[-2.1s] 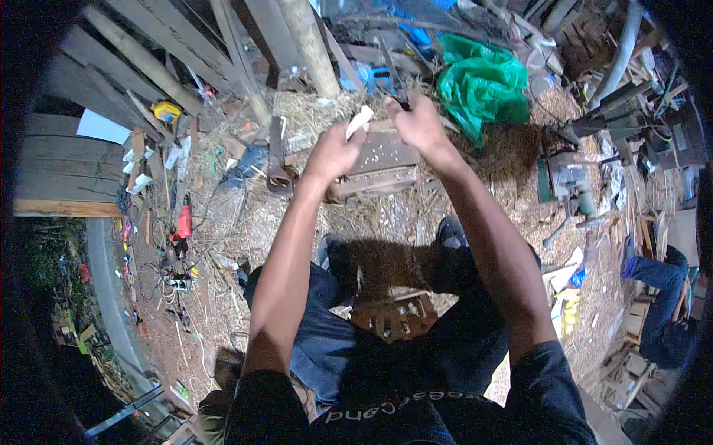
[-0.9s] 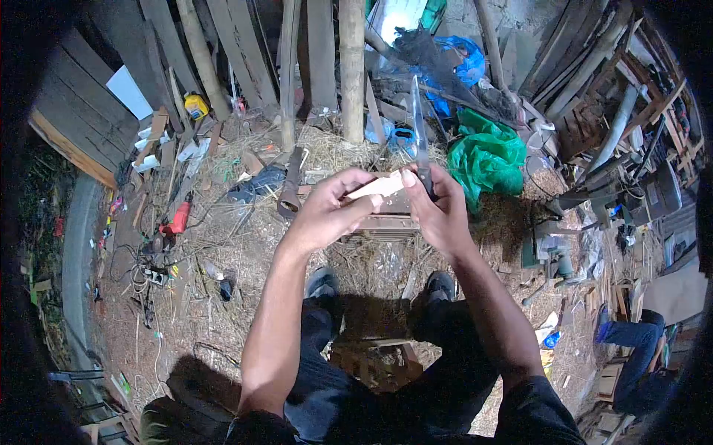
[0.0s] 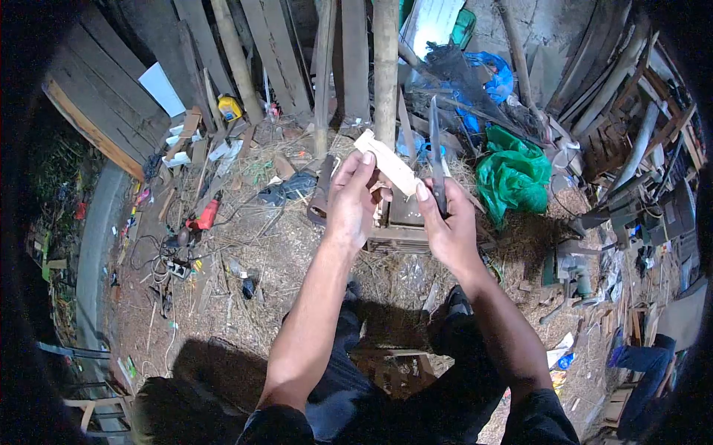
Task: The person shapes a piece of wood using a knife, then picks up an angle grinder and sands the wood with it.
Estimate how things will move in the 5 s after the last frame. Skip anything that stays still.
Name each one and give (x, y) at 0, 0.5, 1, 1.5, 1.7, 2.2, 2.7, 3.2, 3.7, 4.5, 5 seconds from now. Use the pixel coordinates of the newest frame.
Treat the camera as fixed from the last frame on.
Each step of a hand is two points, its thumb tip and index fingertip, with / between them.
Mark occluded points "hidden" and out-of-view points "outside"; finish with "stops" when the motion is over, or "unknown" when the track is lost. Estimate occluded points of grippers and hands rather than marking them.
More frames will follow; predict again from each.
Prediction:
small pale piece of wood: (387, 162) (378, 179) (406, 191) (434, 197) (438, 192) (439, 192) (406, 189) (417, 190) (429, 188) (401, 180) (419, 186)
black-handled knife: (436, 159) (450, 157) (417, 192) (419, 194) (424, 191) (427, 181) (438, 182) (408, 182) (414, 180) (431, 171) (411, 176)
left hand: (367, 154)/(379, 152) (366, 157)/(390, 155) (401, 179)/(408, 177) (428, 196)/(434, 177) (430, 193)/(436, 176) (433, 190)/(433, 171) (399, 175)/(410, 172) (409, 180)/(419, 173) (423, 180)/(432, 188) (401, 167)/(410, 157) (417, 167)/(431, 161)
right hand: (419, 193)/(422, 192) (439, 185)/(438, 192) (428, 205)/(435, 207) (440, 204)/(441, 201) (447, 198)/(448, 195) (452, 190)/(453, 187) (424, 200)/(439, 208) (423, 198)/(433, 198) (440, 188)/(439, 184) (440, 191)/(444, 190) (433, 194)/(438, 193)

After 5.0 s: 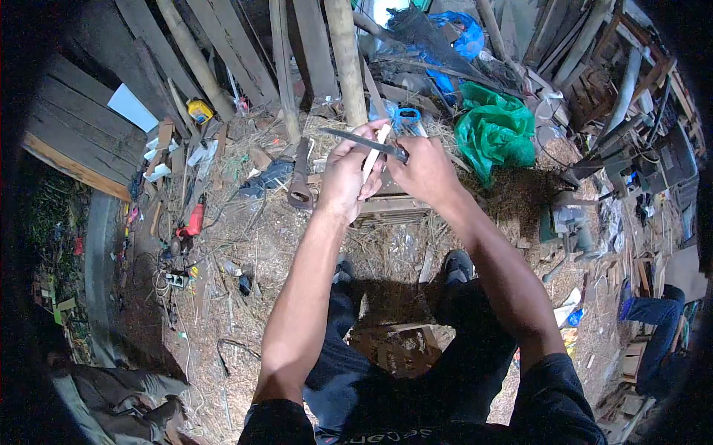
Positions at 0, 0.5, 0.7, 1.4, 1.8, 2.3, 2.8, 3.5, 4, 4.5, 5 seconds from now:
small pale piece of wood: (374, 152) (390, 153) (395, 150) (356, 147) (358, 149) (358, 147) (364, 154) (360, 144) (373, 145) (373, 142) (349, 135)
black-handled knife: (369, 144) (384, 143) (389, 141) (403, 131) (384, 137) (384, 137) (384, 140) (380, 133) (386, 128) (391, 125) (411, 118)
left hand: (368, 132)/(384, 123) (383, 137)/(388, 131) (387, 135)/(392, 133) (347, 133)/(358, 134) (351, 139)/(361, 144) (350, 136)/(363, 144) (356, 143)/(368, 142) (353, 133)/(363, 129) (368, 132)/(374, 122) (369, 132)/(379, 124) (347, 132)/(350, 125)
right hand: (394, 159)/(402, 157) (409, 146)/(414, 141) (412, 143)/(418, 136) (399, 146)/(413, 152) (388, 154)/(402, 159) (389, 150)/(401, 155) (391, 159)/(402, 159) (390, 150)/(399, 147) (385, 156)/(393, 175) (399, 141)/(406, 142) (404, 137)/(412, 153)

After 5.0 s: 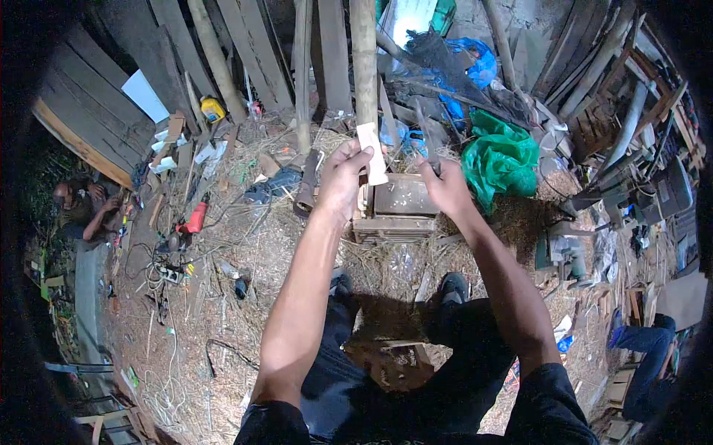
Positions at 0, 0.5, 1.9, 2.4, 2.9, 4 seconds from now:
small pale piece of wood: (371, 154) (371, 152) (355, 146) (361, 153) (392, 175) (388, 201)
black-handled knife: (429, 142) (420, 142) (353, 157) (358, 149) (399, 187) (403, 202)
left hand: (370, 150)/(373, 144) (368, 151)/(370, 144) (345, 143)/(359, 156) (352, 149)/(359, 160) (388, 173)/(389, 180) (389, 199)/(382, 206)
right hand: (421, 160)/(426, 175) (405, 168)/(405, 174) (394, 191)/(370, 162) (396, 182)/(375, 153) (407, 194)/(408, 195) (415, 217)/(418, 212)

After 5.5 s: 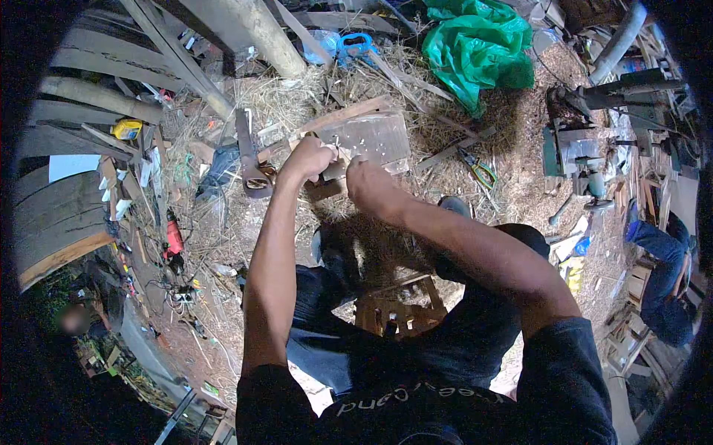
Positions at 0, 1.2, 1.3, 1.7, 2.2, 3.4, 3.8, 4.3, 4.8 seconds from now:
small pale piece of wood: (335, 152) (336, 148) (342, 151) (341, 148) (343, 157) (306, 143) (256, 173) (272, 295) (248, 293)
black-handled knife: (343, 158) (345, 153) (348, 149) (348, 155) (350, 161) (398, 86) (395, 78) (292, 188) (252, 270)
left hand: (332, 153)/(329, 162) (338, 150)/(333, 148) (337, 151)/(333, 148) (340, 149)/(337, 149) (342, 153)/(338, 156) (324, 143)/(325, 137) (258, 201)/(259, 159) (284, 322)/(258, 268) (233, 297)/(259, 279)
right hand: (355, 181)/(355, 171) (354, 173)/(348, 169) (357, 177)/(355, 172) (357, 175)/(361, 167) (359, 184)/(365, 178) (401, 114)/(411, 112) (367, 130)/(368, 148) (290, 253)/(290, 236) (273, 307)/(272, 266)

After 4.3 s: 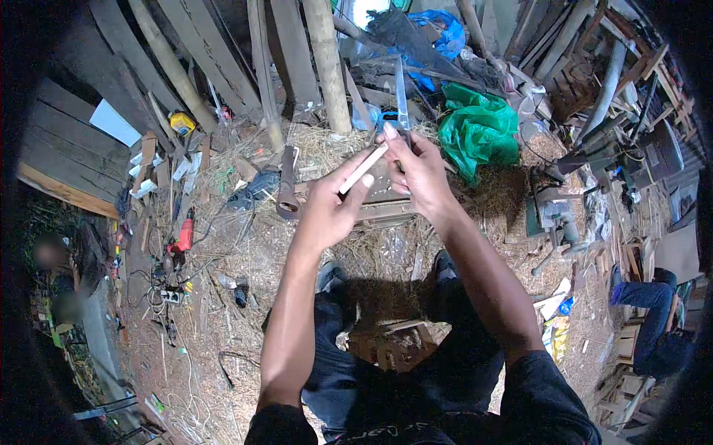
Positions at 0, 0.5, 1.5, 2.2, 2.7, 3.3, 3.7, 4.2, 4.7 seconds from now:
small pale piece of wood: (363, 168) (336, 179) (346, 171) (337, 171) (339, 171) (357, 180) (363, 182) stops
black-handled knife: (402, 109) (365, 143) (364, 163) (361, 181) (365, 165) (372, 168) (359, 176) (350, 190) (355, 182)
left hand: (370, 175)/(368, 144) (329, 173)/(346, 174) (356, 173)/(352, 155) (346, 183)/(344, 158) (351, 167)/(341, 158) (363, 173)/(363, 157) (369, 189)/(359, 143) (387, 189)/(362, 149) (384, 197)/(365, 156)
right hand: (393, 132)/(382, 144) (371, 160)/(366, 158) (390, 178)/(389, 164) (385, 194)/(376, 180) (385, 178)/(395, 175) (393, 182)/(404, 182) (381, 190)/(388, 184) (384, 187)/(381, 169) (388, 174)/(393, 168)

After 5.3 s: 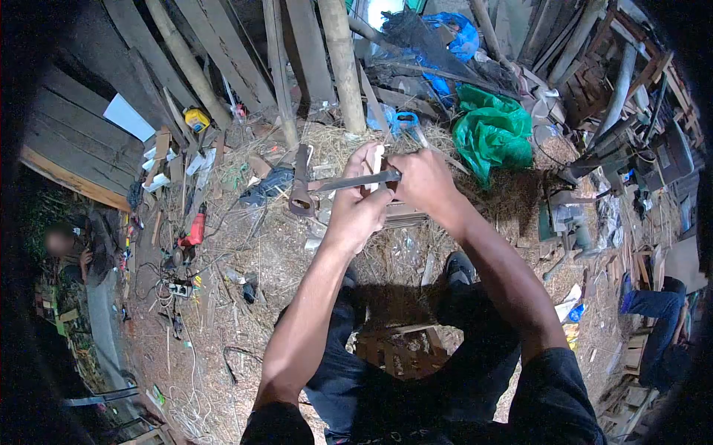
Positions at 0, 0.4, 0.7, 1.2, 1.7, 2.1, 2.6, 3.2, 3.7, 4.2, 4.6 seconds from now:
black-handled knife: (360, 180) (381, 161) (355, 178) (352, 176) (352, 178) (357, 176) (359, 179) (365, 178) (364, 174) (378, 166) (372, 170)
left hand: (391, 193)/(376, 146) (386, 198)/(371, 152) (381, 188)/(362, 144) (380, 184)/(366, 148) (378, 184)/(360, 147) (377, 194)/(361, 153) (385, 198)/(369, 153) (384, 198)/(371, 153) (393, 180)/(380, 139) (389, 180)/(379, 140) (377, 177)/(378, 142)
right hand: (393, 180)/(398, 173) (408, 168)/(409, 163) (392, 179)/(390, 172) (390, 180)/(389, 172) (389, 181)/(389, 174) (391, 181)/(393, 175) (397, 186)/(397, 178) (402, 185)/(403, 177) (403, 182)/(402, 173) (406, 173)/(411, 166) (401, 185)/(407, 180)

